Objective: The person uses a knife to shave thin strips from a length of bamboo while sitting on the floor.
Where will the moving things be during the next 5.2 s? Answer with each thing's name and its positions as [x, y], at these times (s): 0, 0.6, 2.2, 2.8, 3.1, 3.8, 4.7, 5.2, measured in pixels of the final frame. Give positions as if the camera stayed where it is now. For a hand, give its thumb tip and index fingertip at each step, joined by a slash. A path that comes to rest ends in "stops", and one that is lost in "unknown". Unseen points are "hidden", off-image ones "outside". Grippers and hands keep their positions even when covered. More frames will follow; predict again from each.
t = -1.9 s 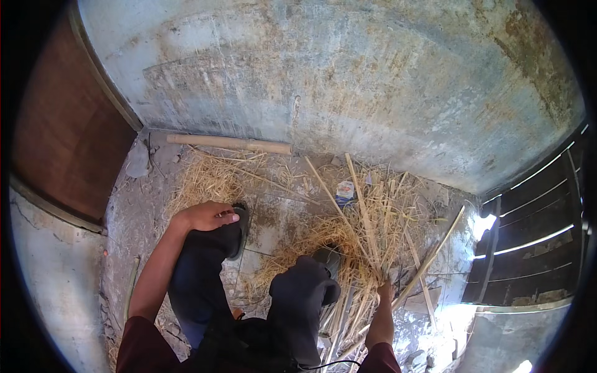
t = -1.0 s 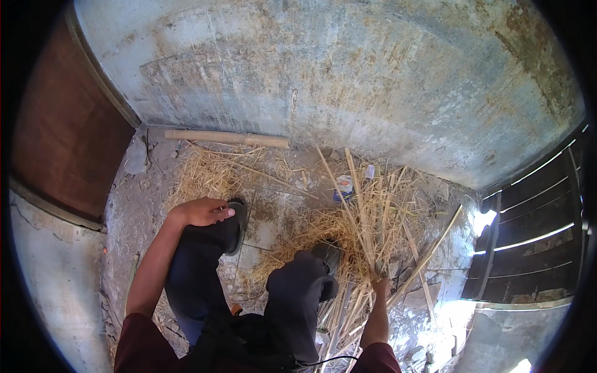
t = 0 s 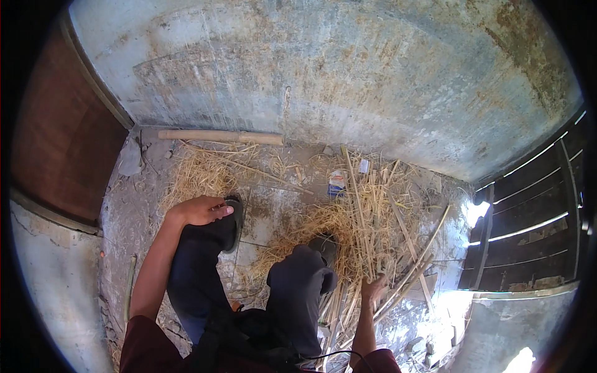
long wide bamboo slat: hidden [360, 255] [369, 269] [363, 218] [340, 209] [268, 127] [264, 126] [290, 149]
green-handled knife: hidden hidden [379, 284] [378, 241] [365, 230] [382, 196] [328, 182] [313, 146]
left hand: [231, 209]/[222, 214] [229, 210]/[220, 215] [242, 214]/[236, 210] [283, 180]/[285, 162] [291, 126]/[296, 118] [235, 95]/[252, 91] [251, 127]/[265, 121] [280, 173]/[292, 139]
right hand: [365, 278]/[380, 273] [357, 273]/[367, 267] [370, 286]/[373, 283] [362, 240]/[365, 230] [349, 231]/[353, 221] [373, 198]/[377, 190] [313, 183]/[320, 162] [284, 149]/[295, 120]

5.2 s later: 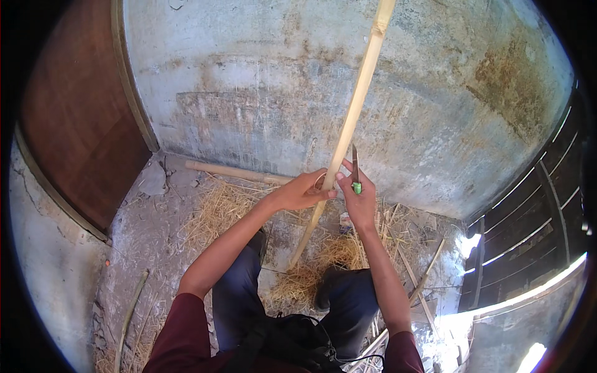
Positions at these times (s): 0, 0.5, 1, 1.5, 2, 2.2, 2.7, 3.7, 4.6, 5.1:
long wide bamboo slat: [329, 182] [329, 185] [332, 186] [336, 187] [336, 188] [339, 187] [333, 188] [331, 185] [297, 185] [300, 182]
green-handled knife: [355, 175] [354, 176] [357, 178] [361, 182] [362, 181] [363, 183] [357, 182] [355, 182] [330, 197] [327, 191]
left hand: [332, 192]/[337, 173] [318, 199]/[322, 184] [316, 199]/[322, 189] [300, 206]/[305, 204] [271, 195]/[275, 182] [311, 221]/[320, 204] [301, 220]/[307, 217] [324, 223]/[329, 211] [289, 168]/[293, 165] [295, 174]/[294, 159]
right hand: [338, 175]/[344, 159] [335, 179]/[337, 176] [339, 180]/[339, 179] [343, 180]/[341, 183] [342, 181]/[341, 182] [344, 181]/[343, 183] [340, 182]/[340, 180] [338, 182]/[339, 175] [319, 208]/[321, 198] [316, 197]/[316, 202]

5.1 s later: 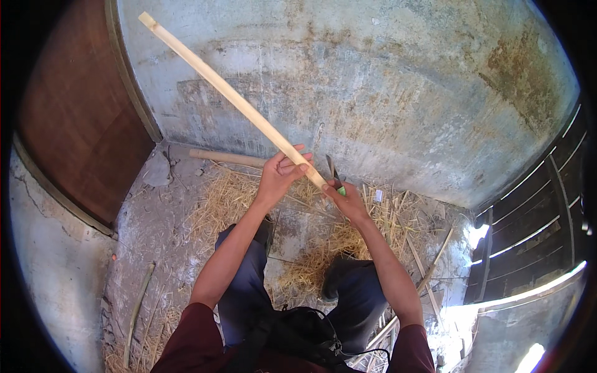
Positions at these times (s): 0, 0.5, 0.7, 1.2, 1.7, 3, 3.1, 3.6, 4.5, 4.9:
long wide bamboo slat: [309, 171] [320, 169] [321, 167] [316, 166] [315, 168] [321, 168] [319, 168] [321, 170] [360, 163] [352, 158]
green-handled knife: [337, 179] [343, 182] [344, 182] [343, 183] [343, 183] [340, 183] [338, 183] [337, 189] [350, 186] [358, 166]
left hand: [303, 163]/[302, 146] [310, 175]/[309, 161] [312, 175]/[311, 162] [309, 171]/[308, 162] [307, 174]/[307, 164] [314, 174]/[314, 168] [314, 174]/[314, 169] [317, 173]/[314, 171] [317, 170]/[308, 167] [308, 163]/[293, 150]
right hand: [325, 186]/[325, 190] [330, 184]/[330, 183] [331, 182]/[330, 182] [329, 184]/[327, 185] [328, 185]/[329, 183] [331, 185]/[326, 188] [331, 185]/[325, 191] [329, 186]/[323, 194] [350, 178]/[343, 190] [352, 171]/[345, 179]

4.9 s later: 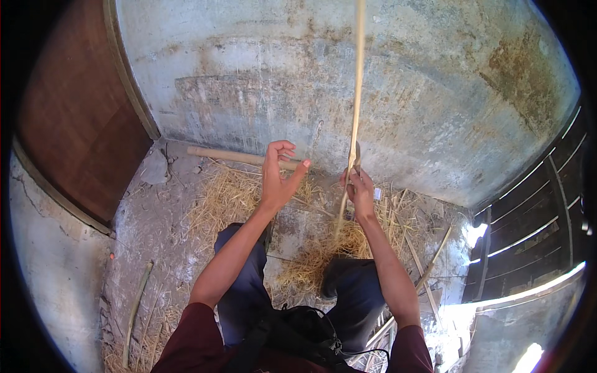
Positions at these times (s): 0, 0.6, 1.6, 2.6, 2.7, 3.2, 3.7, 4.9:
long wide bamboo slat: [353, 157] [317, 159] [304, 176] [271, 172] [275, 172] [311, 174] [316, 183] [310, 194]
green-handled knife: [358, 165] [370, 176] [361, 183] [363, 178] [364, 176] [345, 171] [338, 184] [327, 191]
left hand: [308, 162]/[293, 148] [293, 166]/[291, 167] [302, 186]/[291, 179] [280, 174]/[266, 170] [282, 173]/[265, 172] [307, 180]/[284, 196] [320, 197]/[309, 205] [314, 205]/[302, 211]
right hand: [352, 169]/[345, 178] [357, 169]/[359, 169] [351, 181]/[361, 167] [359, 179]/[367, 173] [360, 177]/[368, 173] [344, 178]/[350, 172] [336, 189]/[341, 182] [325, 194]/[335, 194]

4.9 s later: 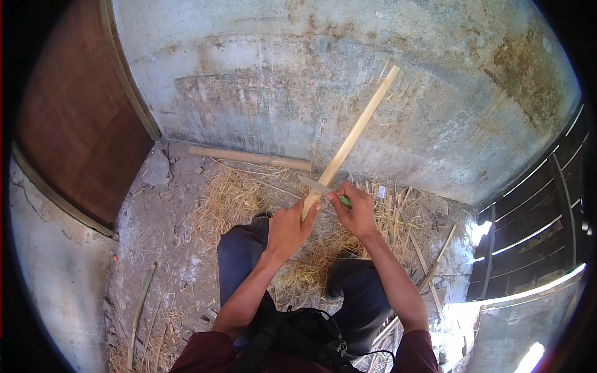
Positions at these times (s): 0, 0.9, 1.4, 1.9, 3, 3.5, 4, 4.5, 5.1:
long wide bamboo slat: [313, 196] [308, 213] [300, 226] [299, 224] [279, 214] stops
green-handled knife: [330, 192] [331, 204] [347, 186] [340, 192] [317, 218] stops
left hand: [317, 207]/[305, 213] [314, 225]/[300, 224] [305, 238]/[292, 237] [306, 236]/[292, 236] [300, 229]/[290, 220] [289, 218]/[287, 218] [296, 225]/[285, 219] stops
right hand: [329, 195]/[339, 195] [327, 209]/[338, 211] [346, 189]/[354, 194] [324, 199]/[328, 197] [320, 224]/[327, 214] [313, 228]/[322, 219] [308, 231]/[322, 223] stops

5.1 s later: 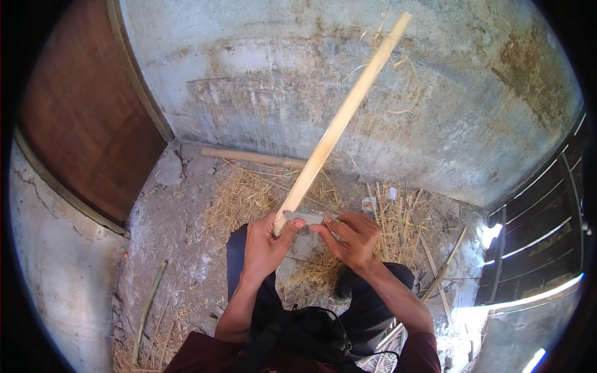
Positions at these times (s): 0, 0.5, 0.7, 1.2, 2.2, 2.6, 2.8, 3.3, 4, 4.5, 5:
long wide bamboo slat: [284, 214] [283, 215] [280, 216] [282, 213] [281, 215] [281, 217] [281, 217] [287, 214] [282, 236] [290, 219] [293, 225]
green-handled knife: [321, 220] [322, 220] [321, 219] [317, 216] [321, 218] [320, 218] [321, 218] [326, 212] [390, 174] [323, 220] [322, 223]
left hand: [301, 221]/[296, 215] [299, 221]/[294, 222] [297, 219]/[292, 223] [298, 218]/[293, 216] [298, 219]/[289, 227] [300, 218]/[287, 227] [301, 219]/[287, 228] [306, 223]/[294, 234] [301, 246]/[287, 251] [309, 229]/[297, 235] [316, 238]/[314, 234]
right hand: [314, 230]/[328, 224] [314, 230]/[328, 223] [315, 228]/[327, 222] [310, 223]/[326, 220] [313, 226]/[327, 221] [312, 224]/[327, 222] [318, 224]/[331, 222] [320, 220]/[334, 218] [386, 173]/[395, 178] [320, 228]/[335, 222] [318, 231]/[331, 224]

